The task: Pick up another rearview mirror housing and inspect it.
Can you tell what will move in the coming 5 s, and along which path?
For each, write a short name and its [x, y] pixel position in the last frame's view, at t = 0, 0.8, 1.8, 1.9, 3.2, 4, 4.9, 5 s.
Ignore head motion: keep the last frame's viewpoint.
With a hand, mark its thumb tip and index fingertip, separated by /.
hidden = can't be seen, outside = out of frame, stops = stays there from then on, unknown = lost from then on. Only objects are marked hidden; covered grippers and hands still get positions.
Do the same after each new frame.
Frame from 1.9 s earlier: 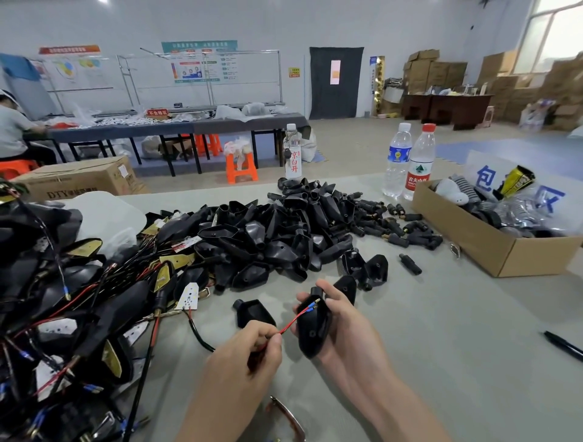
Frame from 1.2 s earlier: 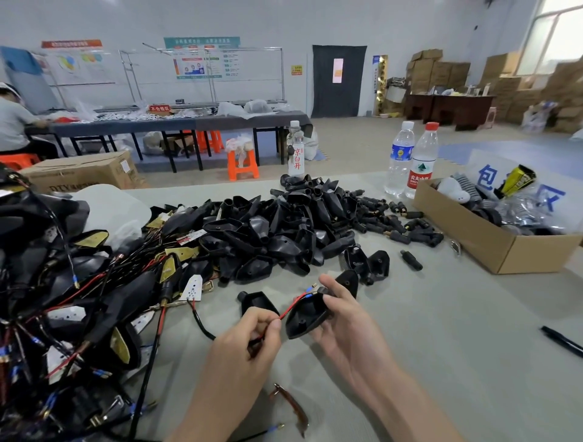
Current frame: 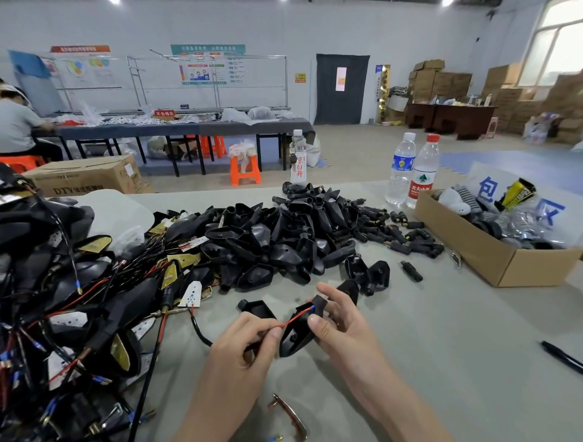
black mirror housing: [300, 330] [282, 346] [284, 341] [291, 335] [300, 323] [291, 336] stops
LED board with red and black wire: [204, 340] [204, 342] [332, 304] [340, 301] [341, 310] stops
left hand: [279, 329]/[288, 332] [276, 337]/[279, 333] [278, 341]/[280, 333] [277, 340]/[281, 333] [277, 338]/[279, 323] [274, 330]/[285, 321] [269, 331]/[278, 318] [267, 329]/[276, 320]
right hand: [305, 316]/[313, 284] [299, 320]/[287, 317] [312, 315]/[303, 311] [323, 307]/[314, 303] [347, 300]/[334, 302] [317, 316]/[315, 315] stops

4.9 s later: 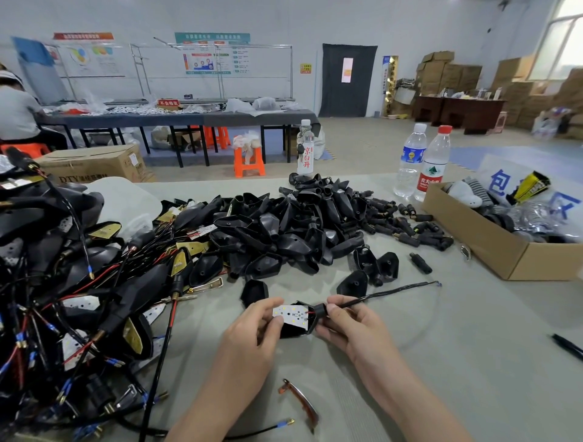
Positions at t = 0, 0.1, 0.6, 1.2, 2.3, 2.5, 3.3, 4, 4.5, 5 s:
black mirror housing: [297, 323] [297, 322] [295, 319] [301, 351] [297, 360] [298, 358] [304, 345] [304, 343] [301, 340] [299, 339]
LED board with red and black wire: [351, 303] [351, 303] [332, 297] [297, 324] [373, 310] [376, 308] [375, 316] [380, 323] [378, 323] [388, 339]
left hand: [280, 319]/[289, 306] [278, 316]/[287, 307] [277, 310]/[280, 317] [278, 316]/[284, 328] [316, 314]/[312, 301] [313, 315]/[311, 306] [273, 336]/[281, 344] [270, 343]/[290, 344] [273, 348]/[294, 347] [274, 348]/[293, 344]
right hand: [327, 308]/[324, 304] [327, 308]/[324, 305] [321, 308]/[323, 329] [304, 320]/[301, 314] [299, 334]/[309, 344] [297, 333]/[304, 341] [308, 365]/[310, 310] [312, 356]/[306, 312] [301, 359]/[300, 309] [296, 357]/[304, 316]

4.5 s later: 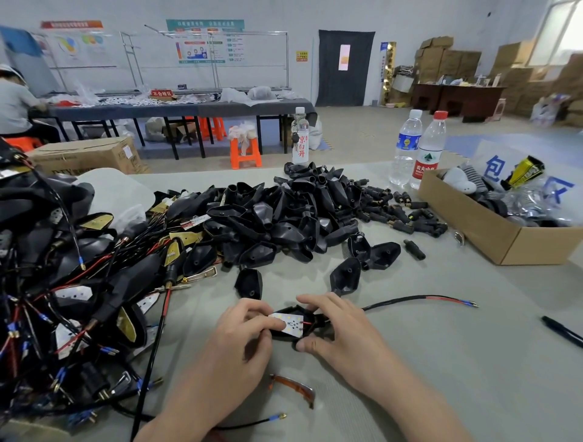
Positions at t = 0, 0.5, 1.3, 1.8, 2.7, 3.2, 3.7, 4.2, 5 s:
black mirror housing: [293, 325] [292, 324] [287, 322] [285, 323] [278, 323] [280, 319] [271, 314] [261, 306] [269, 313]
LED board with red and black wire: [369, 307] [379, 323] [391, 332] [389, 329] [385, 333] [387, 334] [384, 329] [333, 305] [317, 314]
left hand: [266, 333]/[287, 332] [267, 334]/[286, 329] [268, 317]/[275, 316] [264, 312]/[272, 313] [268, 313]/[267, 302] [253, 309]/[265, 300] [255, 312]/[260, 299] [246, 307]/[251, 294] [252, 313]/[256, 298]
right hand: [294, 343]/[293, 295] [288, 341]/[297, 302] [301, 332]/[300, 308] [298, 333]/[299, 312] [296, 334]/[298, 314] [298, 330]/[298, 311] [302, 321]/[300, 296] [335, 310]/[325, 302] [321, 317]/[308, 313]

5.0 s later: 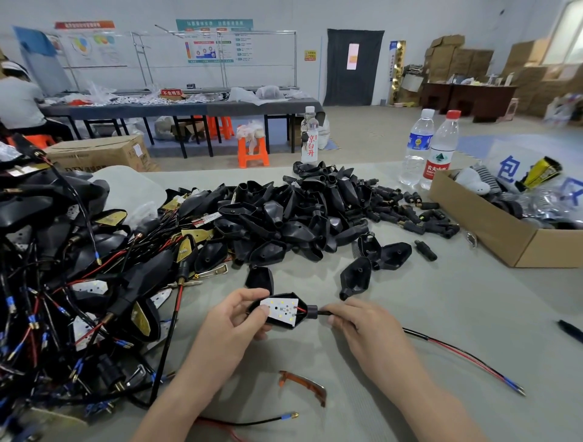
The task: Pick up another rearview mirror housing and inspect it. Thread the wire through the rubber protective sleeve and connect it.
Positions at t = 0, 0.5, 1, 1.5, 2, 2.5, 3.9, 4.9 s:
black mirror housing: [281, 311] [256, 304] [235, 306] [213, 309] stops
LED board with red and black wire: [328, 313] [321, 311] [298, 317] [304, 318] [302, 315] [294, 318] [304, 317] [307, 320]
black rubber protective sleeve: [425, 251] [425, 251] [425, 251] [424, 252] [423, 253] [389, 281] [363, 287] [355, 289]
left hand: [263, 310]/[268, 296] [236, 298]/[245, 287] [245, 305]/[245, 283] [324, 301]/[327, 301] [312, 296]/[310, 316] [318, 290]/[293, 317] [329, 299]/[316, 311] [337, 307]/[330, 310]
right hand: [332, 316]/[319, 312] [318, 315]/[314, 292] [344, 314]/[339, 317] [399, 253]/[398, 239] [433, 258]/[433, 266] [391, 281]/[388, 271] [376, 282]/[360, 266] [375, 278]/[344, 272]

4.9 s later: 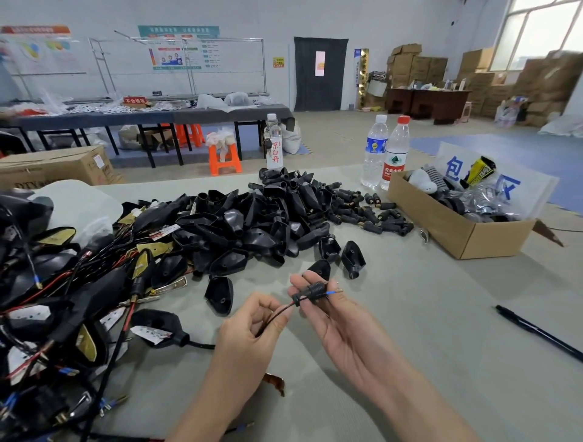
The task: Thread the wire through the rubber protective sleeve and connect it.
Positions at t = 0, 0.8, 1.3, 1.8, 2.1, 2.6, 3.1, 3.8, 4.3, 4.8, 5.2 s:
LED board with red and black wire: [261, 329] [255, 324] [256, 329] [277, 327] [262, 336] [264, 337] [259, 332] [260, 335] [261, 323] [267, 324] [266, 330]
black rubber protective sleeve: [311, 293] [310, 298] [322, 295] [320, 296] [319, 297] [322, 297] [320, 299] [318, 299] [322, 295] [318, 296] [312, 299]
left hand: [290, 313]/[285, 316] [286, 303]/[279, 327] [256, 294]/[254, 295] [278, 304]/[271, 324] [289, 321]/[286, 335] [293, 326]/[288, 340] [283, 308]/[276, 330] [290, 310]/[288, 321] [286, 310]/[289, 312] [295, 315]/[294, 311] [294, 313]/[293, 322]
right hand: [327, 281]/[299, 277] [320, 283]/[305, 279] [333, 280]/[319, 276] [329, 280]/[315, 276] [328, 278]/[315, 274] [332, 278]/[316, 274] [331, 282]/[312, 276] [330, 282]/[312, 277] [336, 280]/[319, 273] [331, 281]/[314, 275] [328, 281]/[307, 278]

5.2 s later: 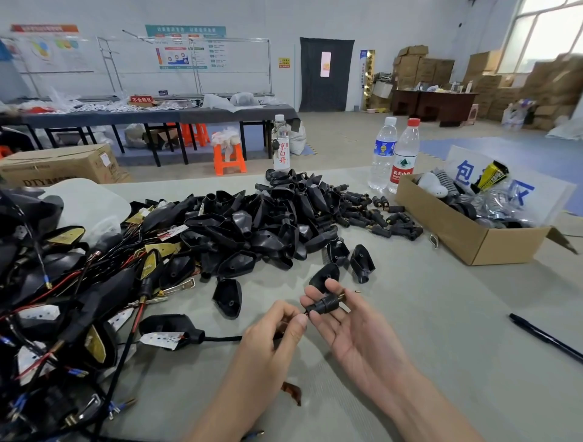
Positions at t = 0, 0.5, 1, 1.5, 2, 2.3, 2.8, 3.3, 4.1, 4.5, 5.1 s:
black mirror housing: [169, 330] [169, 330] [169, 330] [169, 330] [169, 330] [169, 330] [201, 322] [263, 315] [270, 321] stops
LED board with red and black wire: [277, 335] [274, 337] [284, 337] [291, 331] [281, 328] [286, 326] [330, 296] [341, 290] [347, 299] [348, 295] [346, 304]
black rubber protective sleeve: [324, 304] [322, 304] [334, 301] [339, 302] [319, 308] [318, 311] [286, 306] [285, 308] [296, 313] [293, 311] [298, 313]
left hand: [305, 318]/[303, 327] [301, 317]/[299, 324] [308, 329]/[308, 325] [310, 331]/[311, 322] [305, 327]/[302, 323] [310, 328]/[310, 309] [277, 313]/[271, 305] [277, 318]/[276, 311] [285, 323]/[283, 313] [283, 320]/[281, 312] [288, 322]/[286, 314]
right hand: [340, 286]/[317, 282] [348, 282]/[312, 282] [359, 280]/[325, 278] [357, 281]/[328, 274] [336, 289]/[308, 288] [333, 288]/[305, 291] [375, 270]/[349, 280] [390, 271]/[365, 270] [316, 301]/[309, 301] [344, 288]/[329, 295] [319, 301]/[312, 304]

